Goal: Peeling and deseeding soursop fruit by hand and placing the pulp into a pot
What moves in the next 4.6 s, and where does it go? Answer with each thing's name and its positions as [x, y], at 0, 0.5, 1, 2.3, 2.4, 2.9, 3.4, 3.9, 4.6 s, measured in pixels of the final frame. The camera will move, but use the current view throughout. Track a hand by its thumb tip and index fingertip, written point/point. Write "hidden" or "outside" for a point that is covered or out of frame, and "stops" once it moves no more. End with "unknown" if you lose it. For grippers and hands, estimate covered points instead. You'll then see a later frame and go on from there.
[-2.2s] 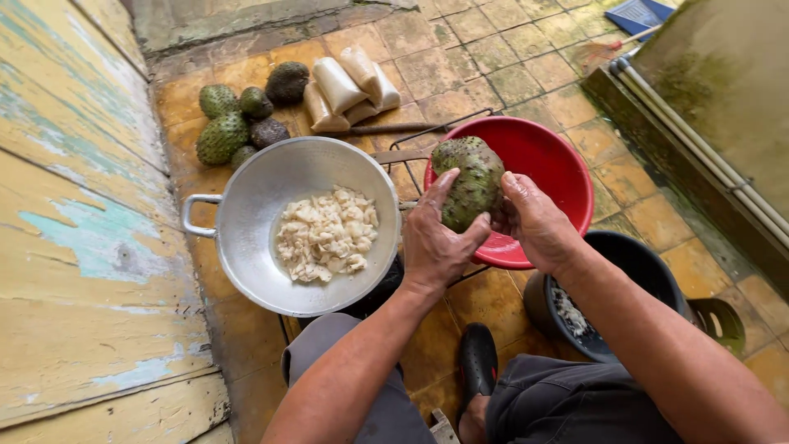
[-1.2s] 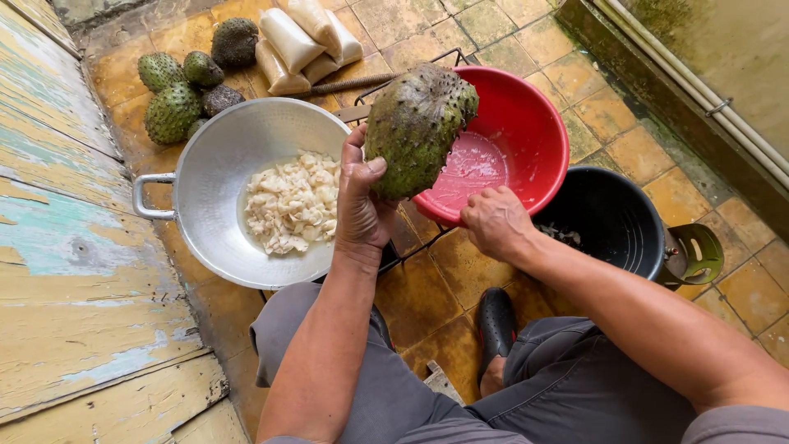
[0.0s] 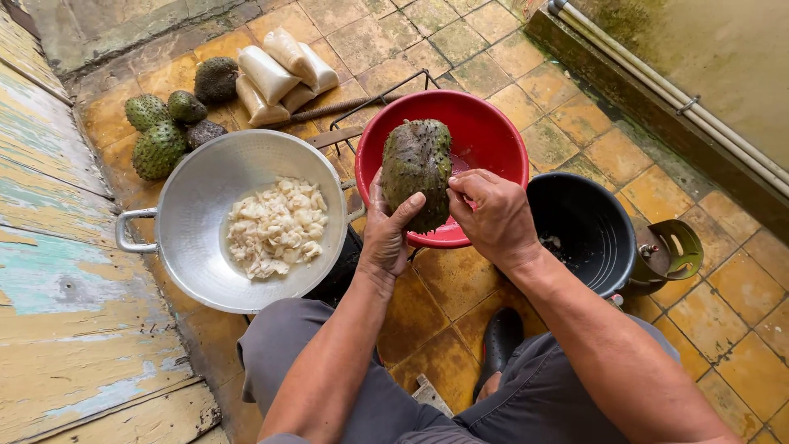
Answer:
large green soursop: [417, 174] [426, 180] [430, 191] [411, 186] [406, 181] [408, 182] [425, 193] [439, 203] [446, 200]
left hand: [424, 195]/[389, 160] [425, 195]/[400, 166] [408, 198]/[410, 179] [390, 185]/[396, 174] [384, 183]/[391, 172] [385, 182]/[391, 172] [406, 185]/[408, 178] [430, 195]/[424, 190] [437, 201]/[427, 184]
right hand: [450, 188]/[451, 190] [469, 188]/[464, 185] [518, 165]/[507, 167] [516, 183]/[510, 178] [544, 192]/[537, 190] [566, 218]/[562, 215] [547, 166]/[542, 165] [461, 193]/[457, 185] [495, 169]/[488, 165]

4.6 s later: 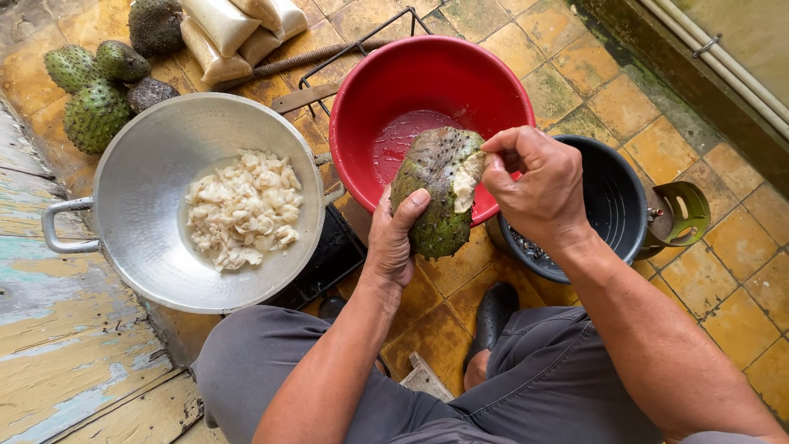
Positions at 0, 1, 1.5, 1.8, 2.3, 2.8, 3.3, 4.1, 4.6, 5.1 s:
large green soursop: [438, 190] [399, 166] [395, 165] [399, 168] [396, 165] [401, 168] [412, 170] [409, 178] [388, 167] [399, 172]
left hand: [427, 193]/[415, 170] [389, 198]/[395, 167] [423, 205]/[386, 167] [426, 208]/[384, 168] [432, 207]/[379, 163] [420, 210]/[383, 162] [423, 217]/[396, 164] [380, 215]/[398, 178] [384, 212]/[384, 174] [420, 214]/[385, 174]
right hand: [495, 157]/[487, 152] [569, 163]/[566, 158] [451, 187]/[446, 190] [457, 176]/[450, 182] [451, 181]/[451, 186] [475, 168]/[472, 165] [461, 181]/[456, 168] [554, 164]/[548, 161] [605, 180]/[595, 177] [468, 181]/[461, 176]

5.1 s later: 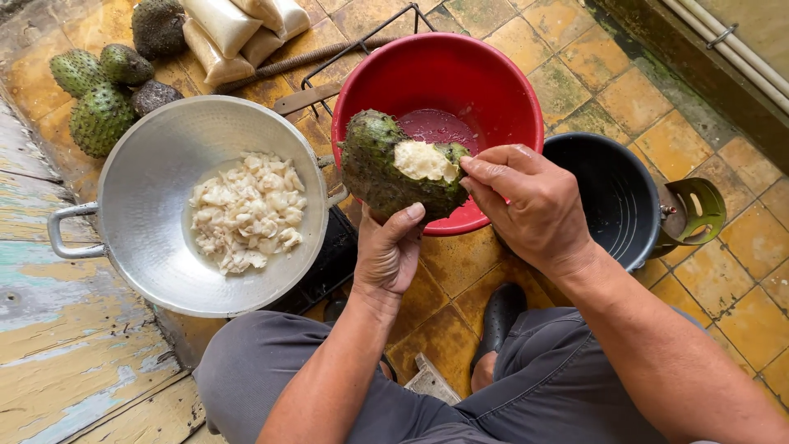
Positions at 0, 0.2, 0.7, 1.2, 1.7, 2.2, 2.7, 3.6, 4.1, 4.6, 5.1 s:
large green soursop: [402, 168] [403, 170] [406, 168] [409, 172] [410, 175] [412, 176] [418, 177] [417, 177] [425, 180] [422, 186] [411, 187]
left hand: [423, 210]/[387, 170] [432, 212]/[391, 176] [427, 210]/[390, 171] [415, 207]/[390, 173] [418, 207]/[395, 175] [413, 208]/[394, 177] [426, 207]/[404, 175] [432, 216]/[403, 173] [423, 221]/[403, 169] [414, 208]/[399, 173] [372, 200]/[379, 174]
right hand: [471, 176]/[465, 171] [468, 176]/[463, 177] [481, 162]/[481, 161] [478, 165]/[474, 162] [465, 175]/[457, 170] [483, 166]/[477, 165] [474, 178]/[472, 169] [473, 179]/[474, 179] [498, 176]/[490, 167] [479, 194]/[473, 188] [528, 147]/[523, 138]

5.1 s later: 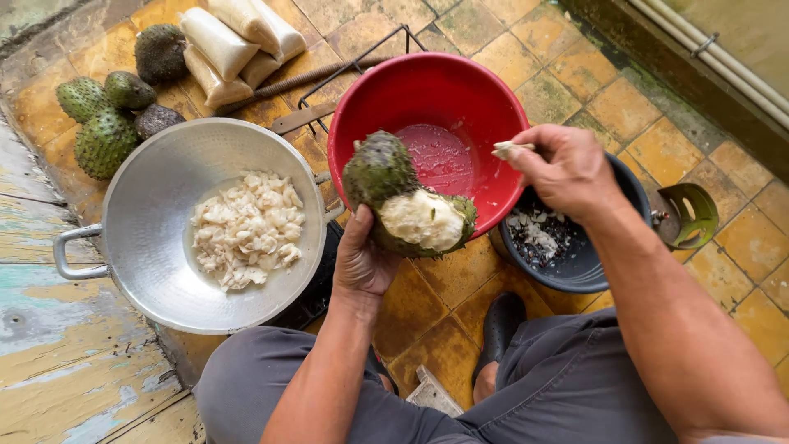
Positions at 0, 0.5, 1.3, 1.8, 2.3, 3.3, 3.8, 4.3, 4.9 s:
large green soursop: [406, 197] [379, 181] [420, 195] [418, 191] [400, 182] [403, 181] [411, 186] stops
left hand: [367, 211]/[374, 186] [335, 199]/[354, 173] [409, 210]/[390, 176] [408, 207]/[384, 174] [385, 206]/[374, 189] [389, 204]/[372, 183] [383, 204]/[380, 189] [380, 202]/[379, 186] [378, 196]/[386, 186]
right hand: [518, 155]/[513, 147] [590, 201]/[586, 187] [465, 189]/[468, 185] [462, 194]/[471, 191] [473, 179]/[476, 178] [487, 172]/[481, 166] [503, 155]/[488, 152] [490, 150]/[493, 157] [481, 176]/[478, 168]

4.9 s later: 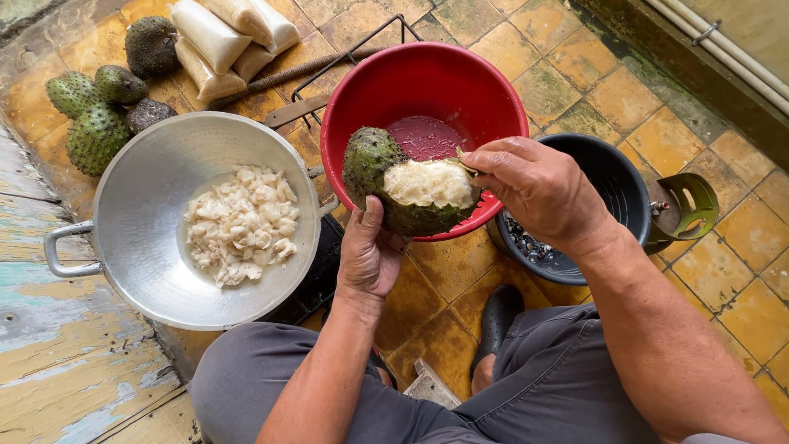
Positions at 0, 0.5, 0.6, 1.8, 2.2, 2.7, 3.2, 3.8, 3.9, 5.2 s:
large green soursop: [409, 184] [413, 188] [413, 189] [415, 178] [404, 186] [407, 188] [379, 185] [393, 170] [401, 172] [435, 180]
left hand: [374, 191]/[382, 182] [378, 200]/[382, 180] [378, 199]/[382, 176] [372, 187]/[384, 168] [368, 201]/[375, 184] [382, 210]/[367, 178] [329, 204]/[357, 172] [366, 195]/[366, 176] [374, 197]/[362, 174] [417, 232]/[403, 180]
right hand: [479, 171]/[475, 162] [490, 174]/[485, 170] [493, 174]/[487, 169] [486, 171]/[478, 166] [466, 177]/[460, 185] [478, 182]/[480, 177] [559, 174]/[573, 175] [473, 213]/[461, 190] [453, 206]/[448, 181] [505, 163]/[494, 162]

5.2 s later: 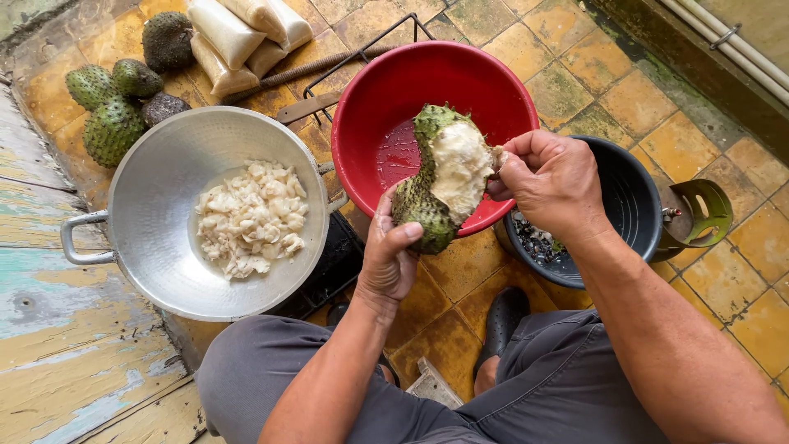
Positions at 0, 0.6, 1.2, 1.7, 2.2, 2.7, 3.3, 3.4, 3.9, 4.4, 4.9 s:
large green soursop: [441, 176] [418, 168] [423, 174] [433, 176] [430, 177] [430, 187] [403, 177] [407, 176] [433, 186] [426, 189] [423, 181]
left hand: [423, 228]/[410, 177] [385, 211]/[408, 177] [433, 230]/[405, 174] [444, 237]/[412, 177] [430, 234]/[408, 173] [422, 230]/[426, 175] [379, 210]/[399, 177] [383, 209]/[400, 173] [412, 218]/[430, 189] [395, 204]/[415, 196] [396, 215]/[407, 177]
right hand: [512, 161]/[502, 160] [618, 175]/[596, 167] [481, 176]/[478, 156] [492, 171]/[485, 166] [478, 162]/[481, 150] [525, 133]/[522, 132] [578, 164]/[588, 162] [536, 167]/[548, 158] [470, 211]/[464, 196] [442, 198]/[450, 202] [527, 115]/[534, 129]

